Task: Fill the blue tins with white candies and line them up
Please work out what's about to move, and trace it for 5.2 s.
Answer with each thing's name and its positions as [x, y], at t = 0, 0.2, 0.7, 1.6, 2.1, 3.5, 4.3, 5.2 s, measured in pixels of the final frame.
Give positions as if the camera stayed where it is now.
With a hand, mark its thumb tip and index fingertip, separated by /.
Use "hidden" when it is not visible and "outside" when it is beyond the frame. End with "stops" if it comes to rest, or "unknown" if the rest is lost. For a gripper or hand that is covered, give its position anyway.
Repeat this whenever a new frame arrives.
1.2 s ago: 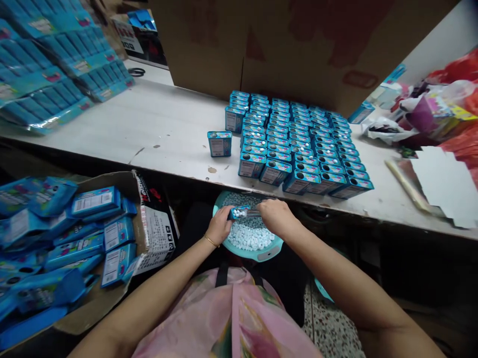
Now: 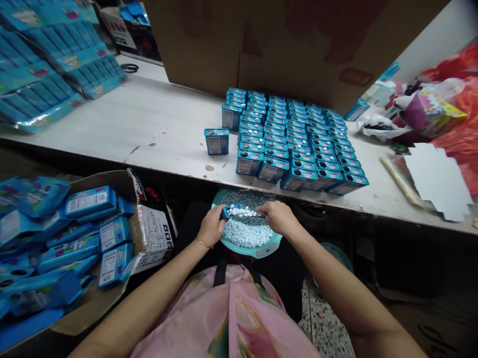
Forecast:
metal scoop: [246, 215] [247, 212] [264, 217] [260, 223] [252, 219] [254, 233] [242, 218] [251, 213]
blue candy tin: [231, 212] [232, 212] [222, 209] [212, 158] [224, 130] stops
blue candy tin: [217, 141] [217, 141] [217, 141] [217, 141] [225, 115] stops
blue candy tin: [90, 202] [90, 202] [90, 202] [90, 202] [90, 202] [118, 222] [196, 231] [236, 213]
left hand: [225, 219]/[228, 207] [224, 219]/[229, 206] [213, 217]/[218, 205] [214, 167]/[194, 138] [220, 138]/[215, 125] [103, 220]/[102, 205] [194, 241]/[197, 222] [237, 219]/[238, 208]

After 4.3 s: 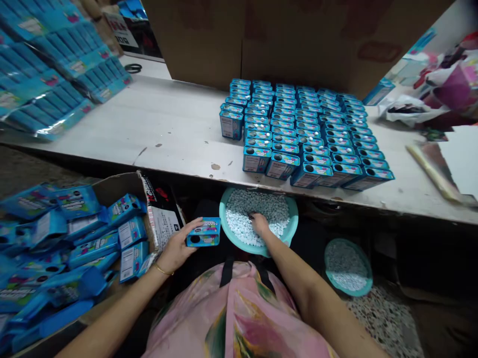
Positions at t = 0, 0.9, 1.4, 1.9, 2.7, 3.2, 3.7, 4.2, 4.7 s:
metal scoop: [250, 216] [259, 213] [274, 213] [249, 214] [258, 211] [250, 217] [261, 209] [255, 210] [250, 217]
blue candy tin: [204, 233] [244, 213] [239, 207] [221, 202] [243, 211] [231, 206] [233, 204] [243, 210] [227, 207]
left hand: [202, 243]/[204, 223] [245, 219]/[245, 208] [237, 214]/[234, 203] [224, 210]/[217, 199] [241, 216]/[242, 206] [230, 213]/[227, 202] [234, 212]/[230, 202] [241, 216]/[242, 206] [229, 213]/[225, 203]
right hand: [256, 220]/[251, 218] [280, 216]/[274, 217] [288, 217]/[281, 217] [264, 220]/[257, 216] [276, 215]/[271, 215] [257, 222]/[251, 220] [278, 217]/[269, 214] [274, 214]/[269, 216] [259, 221]/[252, 218]

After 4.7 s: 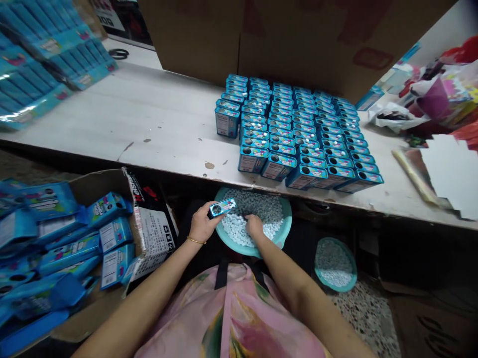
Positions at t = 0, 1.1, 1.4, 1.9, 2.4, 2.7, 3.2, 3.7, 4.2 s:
metal scoop: [244, 218] [255, 212] [261, 221] [253, 219] [256, 217] [256, 219] [274, 222] [268, 226] [266, 227]
blue candy tin: [222, 208] [235, 211] [227, 210] [225, 210] [236, 212] [239, 213] [235, 208] [231, 201] [216, 162]
left hand: [224, 215]/[219, 204] [234, 217]/[234, 207] [227, 218]/[224, 205] [223, 218]/[223, 207] [232, 220]/[234, 208] [236, 220]/[237, 209] [232, 217]/[232, 205] [233, 212]/[229, 197] [218, 165]/[213, 155]
right hand: [253, 221]/[247, 219] [277, 217]/[268, 217] [279, 222]/[272, 221] [267, 224]/[261, 222] [277, 219]/[265, 215] [277, 223]/[264, 217] [291, 226]/[282, 221] [283, 228]/[275, 225] [282, 231]/[274, 230]

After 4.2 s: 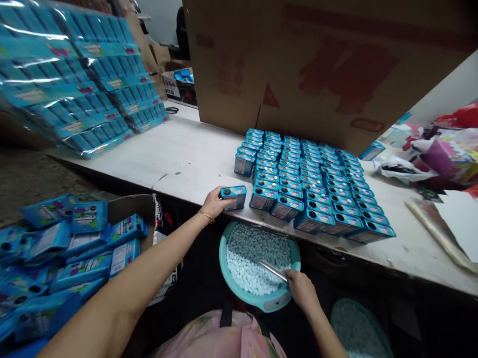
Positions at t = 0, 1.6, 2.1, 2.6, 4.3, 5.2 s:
metal scoop: [274, 271] [264, 275] [279, 256] [258, 253] hidden [259, 251]
blue candy tin: [233, 197] [244, 172] stops
blue candy tin: [124, 259] [66, 317] [200, 302] [209, 282] [233, 237] [250, 249]
left hand: [236, 201]/[232, 192] [116, 287]/[99, 256] [203, 307]/[207, 271] [196, 285]/[201, 262] [230, 245]/[226, 233] [242, 254]/[249, 241]
right hand: [291, 277]/[283, 275] [277, 281]/[274, 277] [293, 266]/[287, 262] [259, 258]/[254, 254] unknown

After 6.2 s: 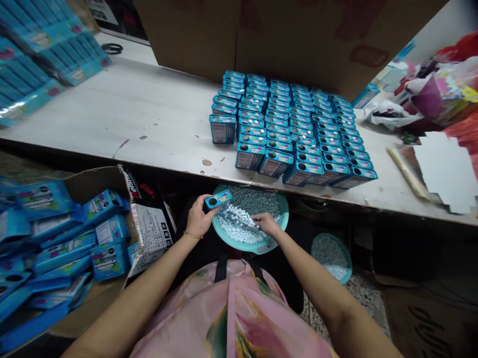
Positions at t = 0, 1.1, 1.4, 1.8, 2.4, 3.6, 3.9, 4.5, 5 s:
metal scoop: [240, 216] [257, 208] [252, 215] [241, 215] [246, 209] [270, 216] [262, 221] [259, 223] [254, 225]
blue candy tin: [218, 200] [229, 206] [218, 205] [215, 202] [233, 207] [218, 182] [217, 140] [224, 135] [224, 135]
blue candy tin: [109, 261] [109, 261] [109, 261] [109, 261] [109, 261] [109, 261] [109, 261] [109, 261] [80, 292]
left hand: [218, 209]/[213, 198] [225, 213]/[227, 201] [216, 213]/[213, 202] [215, 210]/[209, 199] [226, 215]/[230, 202] [214, 189]/[211, 174] [216, 141]/[211, 126] [94, 205]/[84, 198] [101, 284]/[102, 268]
right hand: [255, 224]/[248, 220] [277, 212]/[266, 214] [263, 221]/[258, 222] [255, 222]/[249, 219] [266, 211]/[259, 213] [285, 221]/[276, 219] [279, 226]/[269, 223] [268, 229]/[264, 225] [264, 230]/[261, 226]

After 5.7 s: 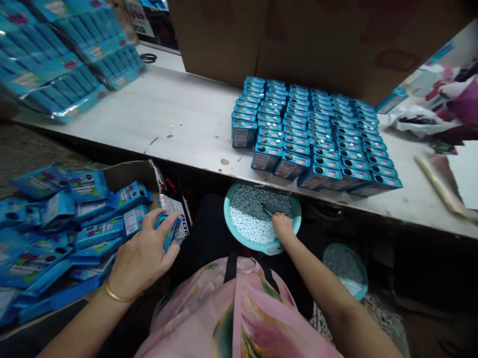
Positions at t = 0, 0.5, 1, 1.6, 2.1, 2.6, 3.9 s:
metal scoop: [267, 211] [256, 222] [262, 212] [265, 210] [274, 209] [253, 214] [261, 219]
blue candy tin: [169, 229] [214, 245] [238, 206] [255, 210] [244, 201] [237, 198] [239, 202]
left hand: [175, 242]/[177, 213] [199, 257]/[216, 233] [227, 214]/[223, 202] [252, 215]/[255, 206] [239, 210]/[237, 199] [233, 206]/[229, 197] [235, 211]/[232, 200]
right hand: [277, 219]/[274, 220] [258, 225]/[253, 223] [275, 221]/[269, 217] [285, 214]/[278, 215] [289, 216]/[282, 215] [267, 223]/[263, 221] [268, 223]/[263, 223]

